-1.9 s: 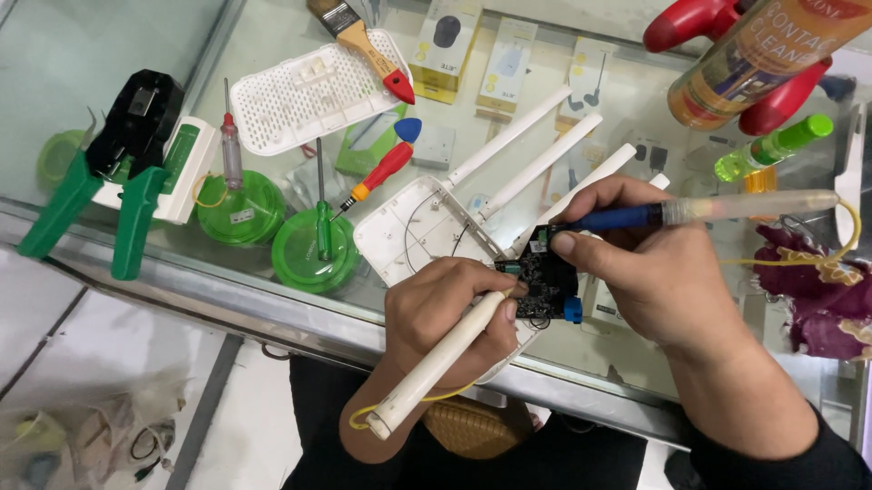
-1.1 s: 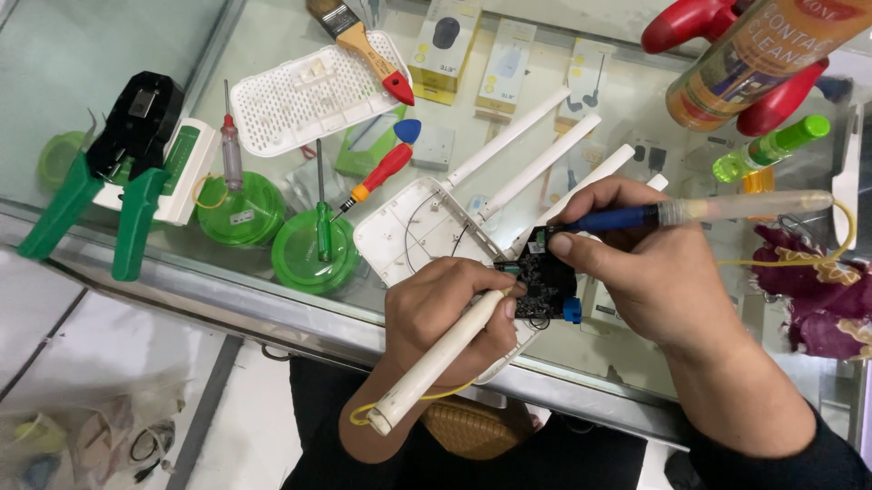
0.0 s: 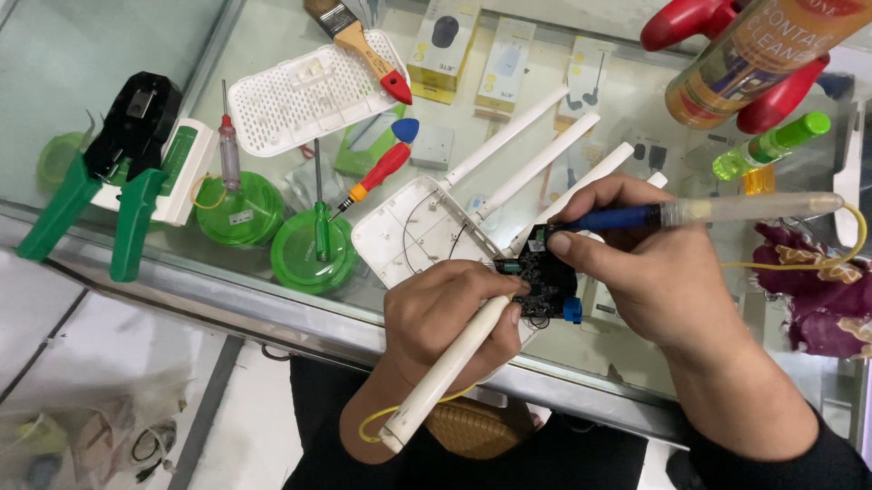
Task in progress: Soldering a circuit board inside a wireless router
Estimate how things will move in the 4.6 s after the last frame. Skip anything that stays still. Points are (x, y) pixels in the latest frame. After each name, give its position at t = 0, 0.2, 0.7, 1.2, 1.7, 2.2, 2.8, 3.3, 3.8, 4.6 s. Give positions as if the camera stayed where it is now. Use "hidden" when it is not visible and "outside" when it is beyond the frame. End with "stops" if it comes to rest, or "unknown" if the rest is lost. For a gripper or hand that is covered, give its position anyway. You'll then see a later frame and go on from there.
white test probe pen: (447, 370) (447, 368) (444, 365) (445, 365) (437, 370) (441, 366) (441, 363) (440, 363) (441, 381) (470, 388)

